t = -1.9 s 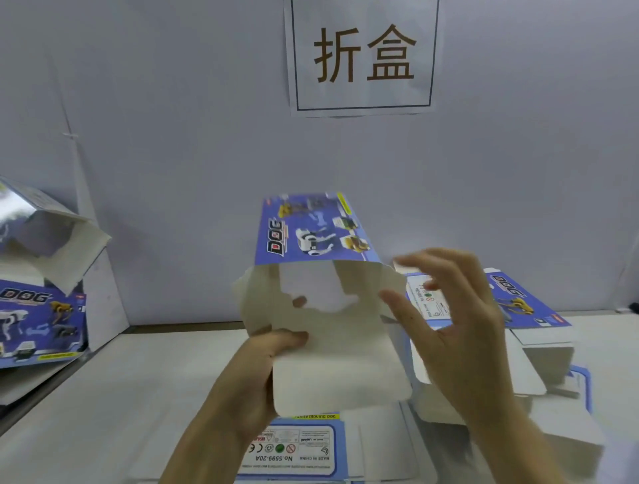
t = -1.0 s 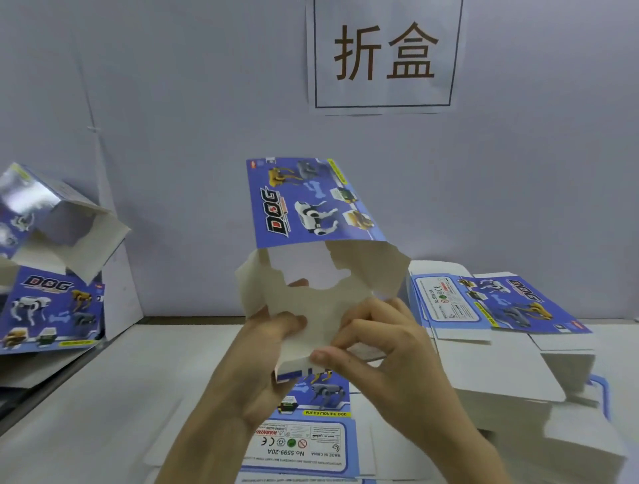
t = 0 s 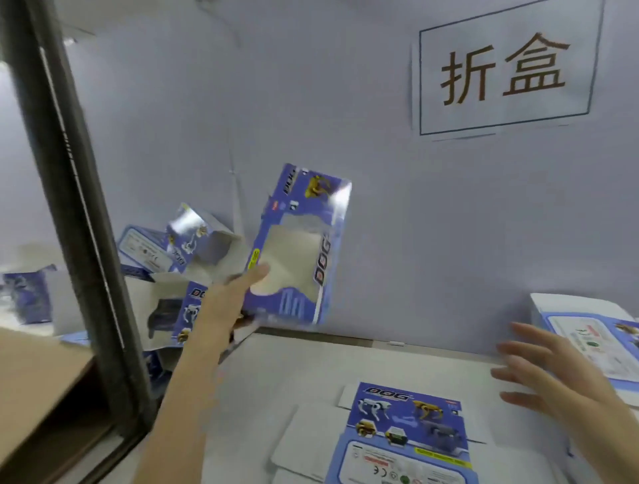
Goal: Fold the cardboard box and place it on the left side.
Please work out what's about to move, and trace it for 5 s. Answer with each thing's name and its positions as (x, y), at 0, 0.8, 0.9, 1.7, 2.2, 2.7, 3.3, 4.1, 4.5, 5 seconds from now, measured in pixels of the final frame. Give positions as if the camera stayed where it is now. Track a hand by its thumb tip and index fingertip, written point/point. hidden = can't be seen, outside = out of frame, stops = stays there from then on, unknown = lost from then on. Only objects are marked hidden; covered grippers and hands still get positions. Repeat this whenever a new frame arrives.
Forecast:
blue robot dog cardboard box: (404, 449) (424, 459) (427, 469) (496, 362) (516, 366) (486, 381) (485, 375) (493, 379) (500, 377) (513, 331)
left hand: (272, 262)/(263, 274) outside/(444, 436) outside/(442, 449) (409, 313)/(400, 283) (484, 321)/(430, 287) (448, 346)/(403, 316) (445, 354)/(468, 339) (412, 318)/(431, 316) (499, 355)/(457, 300) (468, 347)/(378, 292)
right hand: (519, 366)/(509, 326) (469, 424)/(460, 417) (468, 418)/(460, 410) (543, 338)/(551, 292) (552, 381)/(502, 314) (530, 354)/(502, 351) (509, 367)/(505, 306) (506, 375)/(533, 296) (492, 360)/(499, 300) (578, 328)/(574, 315)

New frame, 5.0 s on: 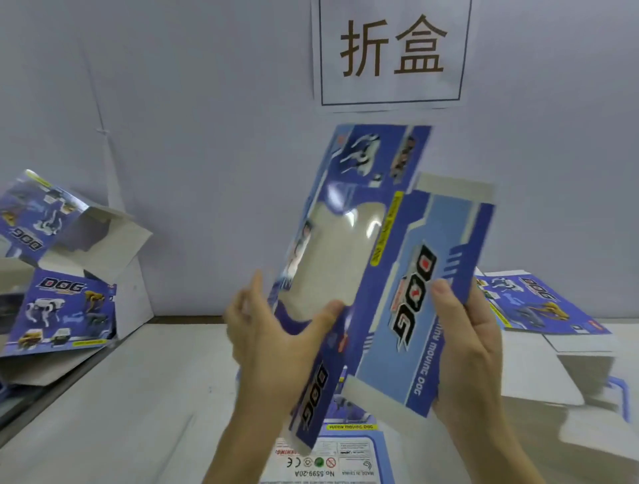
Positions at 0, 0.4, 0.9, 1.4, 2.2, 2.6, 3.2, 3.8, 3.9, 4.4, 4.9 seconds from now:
blue robot dog cardboard box: (369, 284) (359, 292) (374, 307) (366, 320) (305, 300) (336, 315) (347, 333) (367, 330) (363, 331) (358, 344) (360, 326)
left hand: (343, 307)/(266, 263) (273, 300)/(286, 288) (429, 442)/(372, 273) (379, 404)/(355, 295) (301, 306)/(278, 262) (311, 299)/(277, 281) (321, 344)/(314, 292) (346, 297)/(346, 295) (305, 282)/(353, 297) (335, 327)/(331, 302) (298, 338)/(328, 299)
right hand: (428, 279)/(426, 267) (439, 290)/(472, 224) (444, 281)/(441, 293) (426, 350)/(404, 313) (379, 303)/(421, 240) (377, 304)/(371, 331) (380, 324)/(364, 316) (432, 279)/(391, 272) (435, 283)/(388, 279) (400, 353)/(363, 297) (408, 341)/(376, 288)

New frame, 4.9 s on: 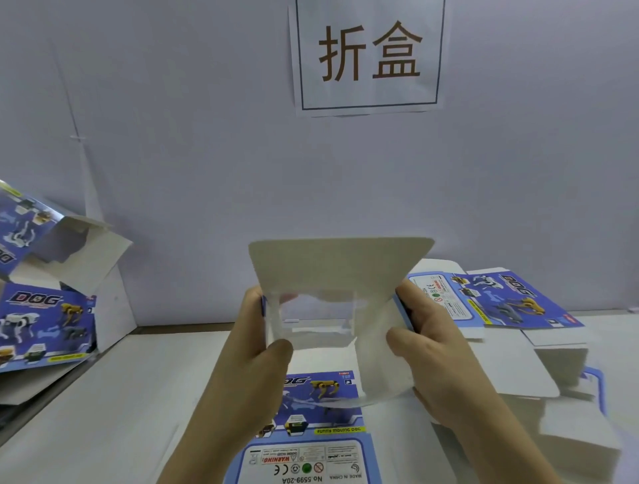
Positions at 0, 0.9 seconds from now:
blue robot dog cardboard box: (339, 329) (347, 308)
left hand: (279, 344)/(307, 303) (381, 375)/(297, 239)
right hand: (387, 342)/(354, 291) (453, 266)/(447, 233)

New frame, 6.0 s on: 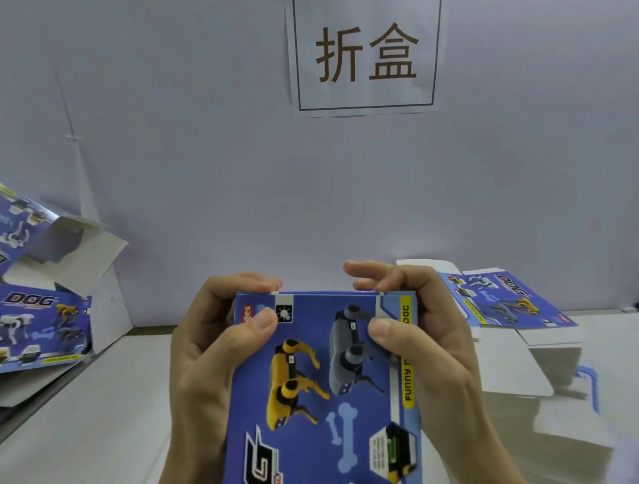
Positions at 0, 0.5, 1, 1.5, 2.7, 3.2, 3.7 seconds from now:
blue robot dog cardboard box: (324, 389) (344, 381) (347, 382) (349, 383) (284, 349) (338, 312) (336, 320)
left hand: (276, 321)/(275, 304) (281, 294)/(276, 283) unknown
right hand: (379, 333)/(383, 304) (387, 313)/(367, 272) unknown

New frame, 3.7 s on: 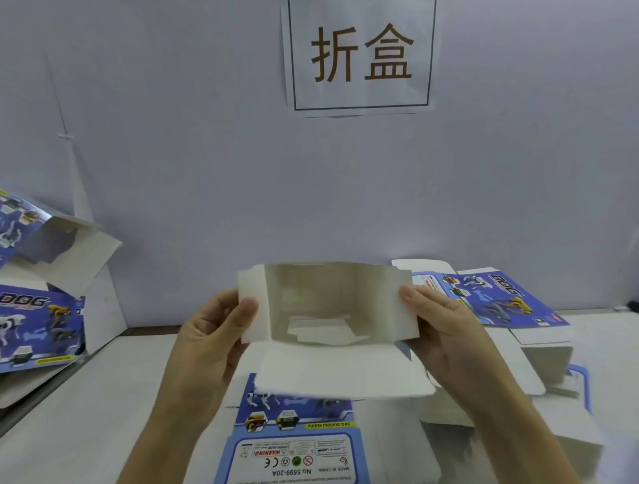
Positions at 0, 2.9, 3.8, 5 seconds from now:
blue robot dog cardboard box: (329, 319) (254, 266) outside outside
blue robot dog cardboard box: (295, 441) (295, 441) (278, 424) (236, 319)
left hand: (260, 311)/(263, 295) (269, 293)/(240, 280) outside/(5, 168) (197, 295)/(202, 287)
right hand: (404, 292)/(379, 293) (384, 301)/(369, 291) (306, 384)/(304, 407) (351, 316)/(363, 278)

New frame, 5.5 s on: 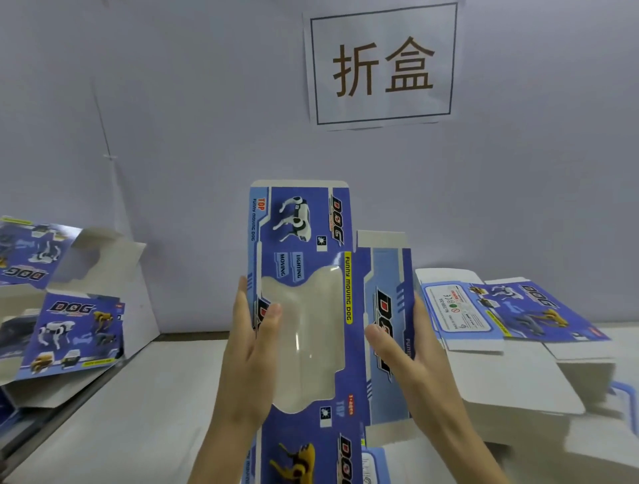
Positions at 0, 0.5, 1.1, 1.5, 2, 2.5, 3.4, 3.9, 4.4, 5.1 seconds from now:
blue robot dog cardboard box: (324, 334) (358, 334) (346, 338) (352, 334) (365, 315) (353, 305) (398, 299) (396, 309) (393, 322) (384, 366)
left hand: (276, 303)/(257, 265) (322, 357)/(307, 295) (291, 326)/(276, 308) (298, 326)/(277, 304) (398, 358)/(316, 276) (283, 316)/(286, 292) (332, 377)/(321, 313) unknown
right hand: (373, 335)/(383, 282) (412, 340)/(390, 328) (405, 313)/(379, 321) (408, 316)/(385, 313) (402, 305)/(377, 290) (405, 306)/(416, 266) (452, 313)/(408, 278) unknown

